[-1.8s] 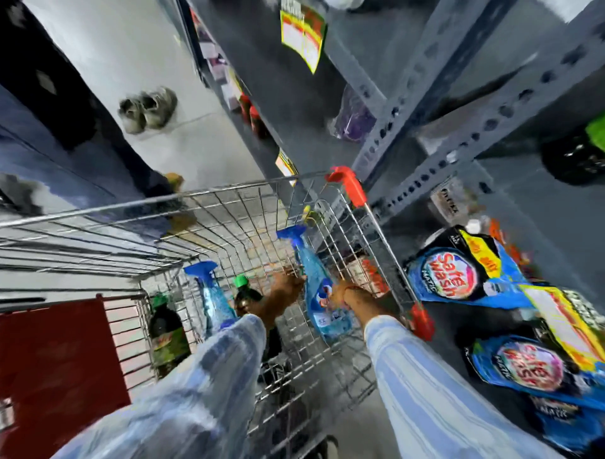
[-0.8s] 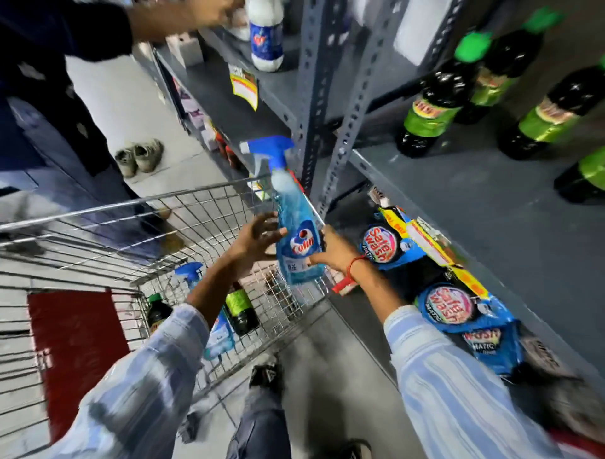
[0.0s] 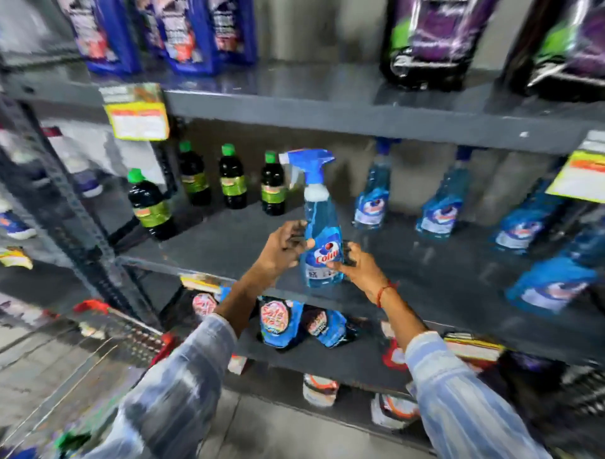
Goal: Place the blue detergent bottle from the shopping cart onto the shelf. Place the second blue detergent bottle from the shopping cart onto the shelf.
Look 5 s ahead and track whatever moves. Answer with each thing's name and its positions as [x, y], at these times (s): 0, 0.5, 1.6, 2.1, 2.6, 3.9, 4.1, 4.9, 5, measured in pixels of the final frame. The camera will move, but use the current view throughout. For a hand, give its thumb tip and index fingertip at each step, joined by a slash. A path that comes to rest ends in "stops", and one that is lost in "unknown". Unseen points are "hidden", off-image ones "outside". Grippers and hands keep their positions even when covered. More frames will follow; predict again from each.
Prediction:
blue Colin spray bottle: [320, 227] [436, 236] [463, 235] stops
blue Colin spray bottle: outside outside outside outside outside [66, 450] [80, 372] [364, 224] [377, 221]
left hand: [313, 246]/[310, 229] [428, 247]/[421, 231] [373, 243]/[370, 230] [115, 309]/[122, 303] outside outside/[8, 457] [19, 397]/[30, 386] [347, 245]/[350, 228] [363, 241]/[364, 223]
right hand: [332, 266]/[341, 251] [436, 272]/[444, 261] [399, 258]/[428, 247] [144, 302]/[154, 278] [8, 451]/[37, 433] outside/[47, 456] [69, 404]/[78, 387] [364, 268]/[371, 258] [375, 264]/[381, 253]

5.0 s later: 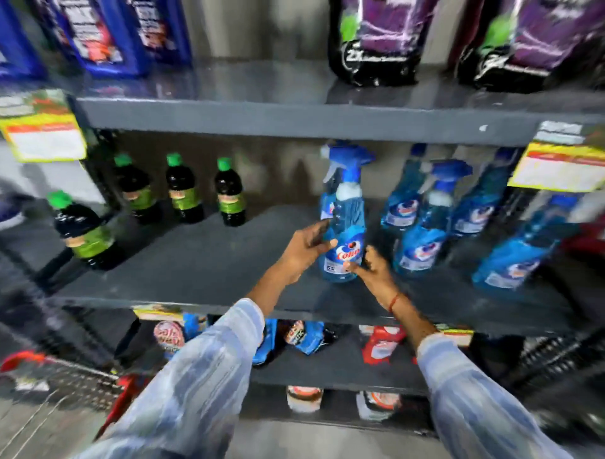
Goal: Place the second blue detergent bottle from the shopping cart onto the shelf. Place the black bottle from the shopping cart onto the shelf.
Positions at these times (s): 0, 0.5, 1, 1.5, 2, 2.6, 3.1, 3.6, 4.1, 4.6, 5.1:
black bottle with green cap: outside outside outside outside outside outside outside outside [100, 281] [198, 232] [157, 226]
left hand: [333, 246]/[331, 227] [337, 239]/[332, 222] [237, 279]/[221, 252] outside outside outside outside outside [76, 282]/[93, 269] [180, 227]/[183, 216] [136, 226]/[143, 213]
right hand: [347, 267]/[352, 255] [347, 253]/[351, 244] [270, 278]/[288, 251] [16, 435]/[24, 389] outside outside outside outside/[33, 449] [101, 318]/[123, 296] [186, 257]/[210, 239] [147, 251]/[174, 234]

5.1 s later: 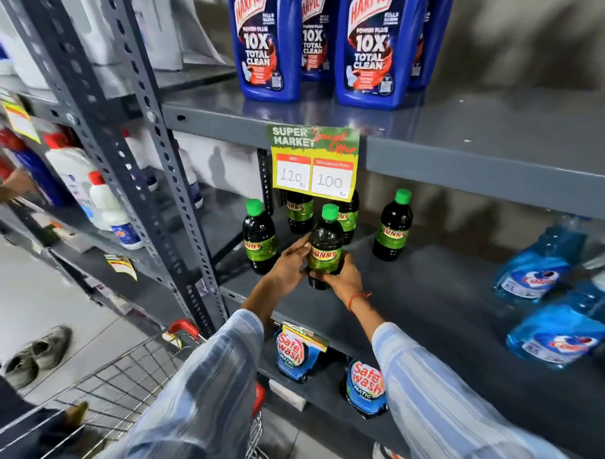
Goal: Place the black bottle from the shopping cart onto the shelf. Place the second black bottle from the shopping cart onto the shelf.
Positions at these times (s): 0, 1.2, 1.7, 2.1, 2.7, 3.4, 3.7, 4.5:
black bottle with green cap: outside outside outside outside outside [141, 417] [212, 339] [380, 262]
left hand: [310, 246]/[315, 232] [92, 423]/[100, 405] outside outside outside [147, 445]/[141, 422] [221, 379]/[221, 347] [372, 292]/[365, 266]
right hand: [310, 272]/[333, 258] [122, 408]/[145, 375] outside outside outside [160, 451]/[159, 432] [236, 380]/[235, 353] [370, 298]/[387, 277]

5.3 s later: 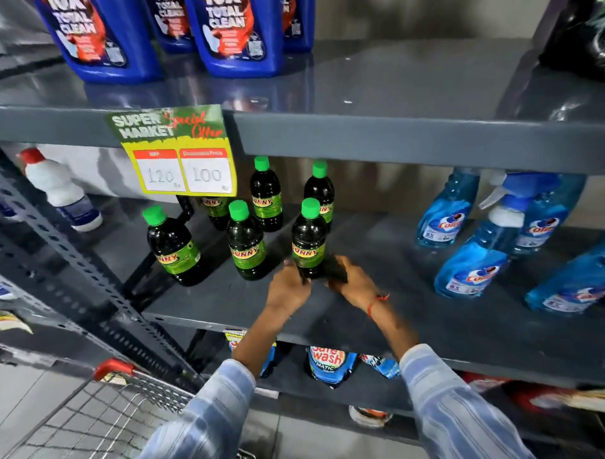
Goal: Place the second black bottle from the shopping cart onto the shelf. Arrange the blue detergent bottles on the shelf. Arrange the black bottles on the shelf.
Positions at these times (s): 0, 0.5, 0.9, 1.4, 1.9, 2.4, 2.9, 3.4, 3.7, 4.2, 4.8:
blue Colin spray bottle: [572, 284] [572, 284] [579, 261] [571, 267] [591, 278] stops
blue Colin spray bottle: [484, 248] [484, 248] [484, 248] [484, 248] [484, 248] [466, 250] [464, 254] [462, 253] [468, 256] [481, 263] [481, 263]
left hand: [308, 281]/[298, 270] [525, 293]/[536, 291] [604, 329]/[542, 278] [570, 329]/[541, 285] [499, 291]/[468, 268] [459, 305]/[441, 281] [452, 307]/[440, 280] [450, 310]/[433, 280] [446, 311]/[426, 277] [319, 275]/[300, 264] [307, 284]/[297, 260]
right hand: [329, 283]/[336, 258] [562, 285]/[558, 273] [565, 318]/[587, 295] [567, 326]/[576, 308] [528, 299]/[540, 275] [465, 302]/[473, 286] [461, 308]/[472, 291] [461, 307]/[471, 290] [473, 305]/[500, 280] [347, 268]/[359, 248] [305, 277]/[320, 257]

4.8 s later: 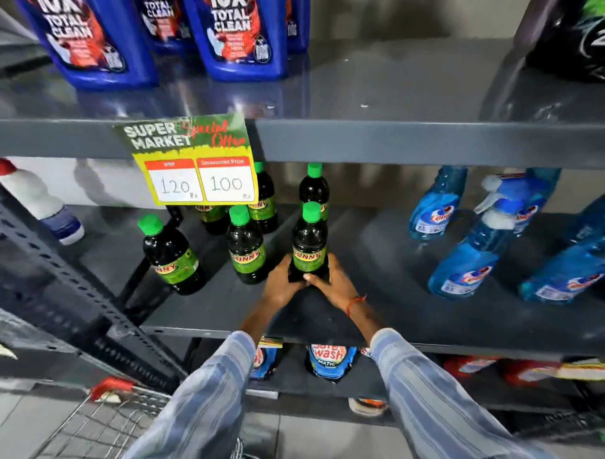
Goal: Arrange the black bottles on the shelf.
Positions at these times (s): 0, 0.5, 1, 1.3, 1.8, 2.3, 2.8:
black bottle with green cap: [247, 247] [247, 247] [247, 247] [247, 247] [241, 258] stops
left hand: [309, 284]/[297, 261] [311, 290]/[297, 261] [263, 282]/[251, 274] [251, 291]/[222, 263] [247, 294]/[234, 267] [247, 296]/[235, 269] [243, 307]/[232, 289]
right hand: [306, 277]/[319, 256] [307, 285]/[320, 260] [282, 289]/[294, 266] [248, 282]/[271, 258] [241, 287]/[257, 261] [239, 286]/[256, 261] [254, 300]/[270, 277]

